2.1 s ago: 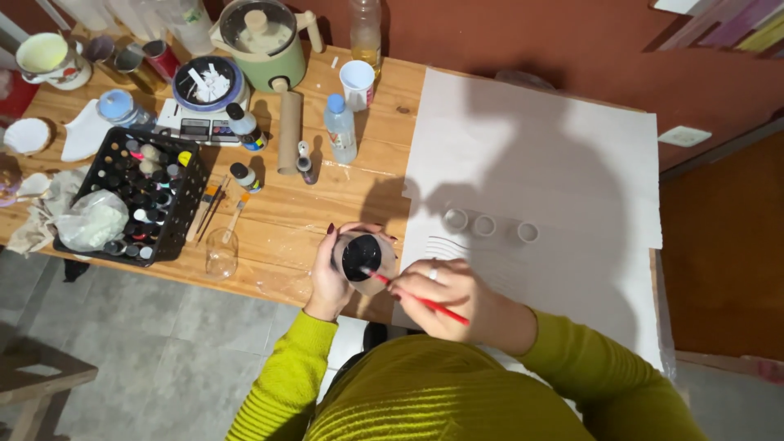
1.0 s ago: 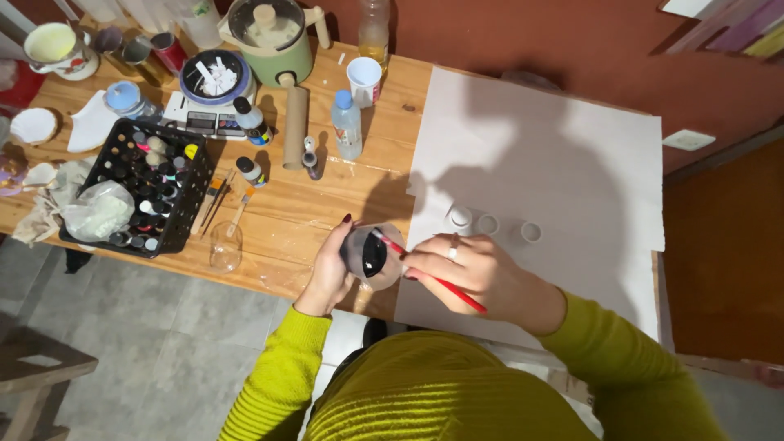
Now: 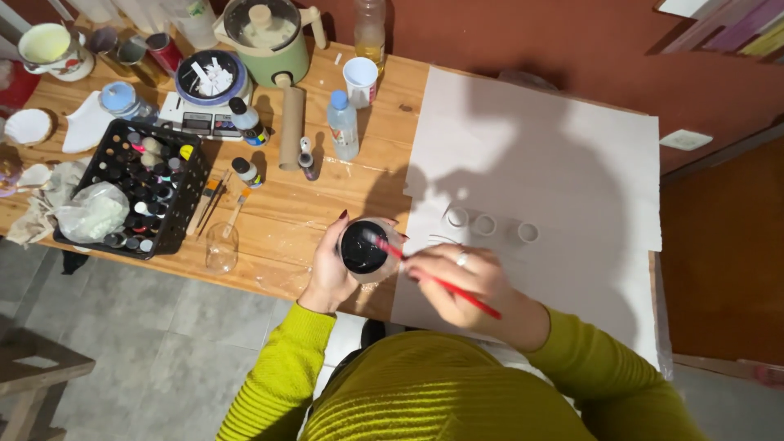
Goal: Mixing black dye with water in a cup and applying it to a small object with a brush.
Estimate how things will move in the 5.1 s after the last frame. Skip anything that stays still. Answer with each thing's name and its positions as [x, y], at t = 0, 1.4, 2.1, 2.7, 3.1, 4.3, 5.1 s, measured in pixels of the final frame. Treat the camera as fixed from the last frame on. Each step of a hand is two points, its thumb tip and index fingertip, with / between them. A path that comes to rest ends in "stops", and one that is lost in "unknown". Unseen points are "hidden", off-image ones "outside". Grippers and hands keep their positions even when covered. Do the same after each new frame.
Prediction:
red paintbrush: [437, 278] [414, 304] [410, 310] [424, 299] [464, 233] [453, 262] [442, 275]
left hand: [343, 215]/[392, 223] [350, 217]/[396, 234] [341, 217]/[387, 223] [344, 217]/[389, 224] [342, 221]/[382, 226] [344, 219]/[380, 225] [348, 224]/[374, 224]
right hand: [419, 272]/[410, 265] [399, 304]/[390, 291] [391, 312]/[390, 302] [414, 290]/[407, 286] [465, 224]/[447, 241] [444, 263]/[436, 254] [431, 278]/[424, 268]

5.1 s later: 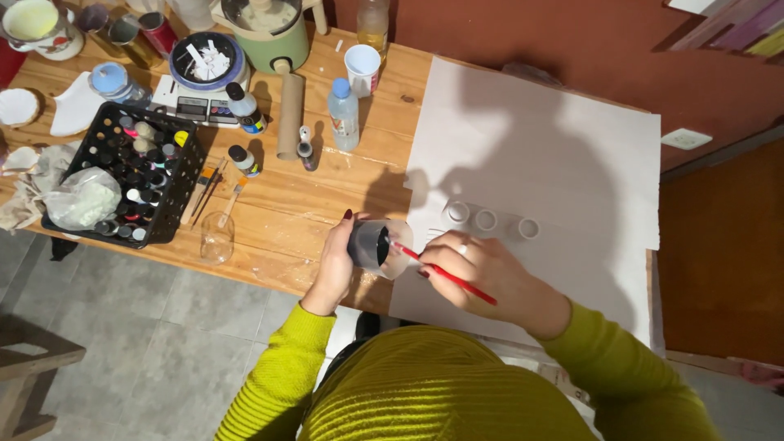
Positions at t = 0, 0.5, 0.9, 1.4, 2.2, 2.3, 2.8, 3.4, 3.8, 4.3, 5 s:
clear plastic cup of black dye: [379, 246] [382, 241] [409, 255] [393, 249] [393, 242] [389, 243] [386, 240] [387, 239] [388, 241] [387, 235] [389, 235]
red paintbrush: [442, 272] [449, 232] [466, 217] [430, 263] [420, 263] [432, 244] [432, 248] [430, 247] [430, 240] [429, 250] [420, 259]
left hand: [345, 215]/[371, 217] [350, 213]/[379, 216] [386, 241]/[411, 237] [396, 265]/[388, 231] [394, 255]/[382, 220] [394, 252]/[383, 220] [389, 249]/[380, 216] [395, 248]/[382, 214] [392, 249]/[381, 215] [388, 246]/[378, 210] [393, 252]/[380, 213]
right hand: [431, 274]/[424, 264] [437, 232]/[429, 230] [458, 221]/[450, 222] [419, 269]/[413, 260] [409, 265]/[403, 260] [422, 245]/[418, 235] [421, 247]/[415, 238] [417, 251]/[411, 246] [420, 238]/[415, 230] [416, 247]/[414, 242] [409, 261]/[406, 258]

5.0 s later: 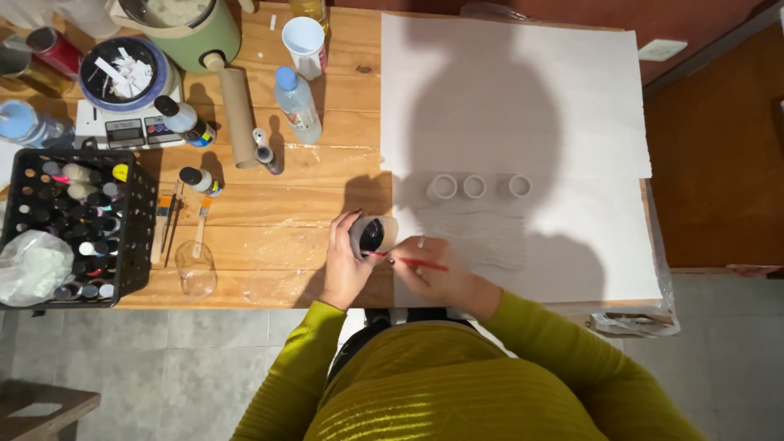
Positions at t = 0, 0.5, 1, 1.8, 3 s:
white wavy ribbed tray: [474, 239] [474, 239] [474, 239] [474, 239] [298, 257]
left hand: [379, 251]/[356, 214] [386, 247]/[363, 221] [383, 260]/[338, 232] [401, 330]/[374, 322] [242, 318]/[325, 210]
right hand: [398, 264]/[394, 261] [404, 252]/[397, 245] [403, 271]/[398, 244] [480, 270]/[481, 214] [458, 216]/[452, 201]

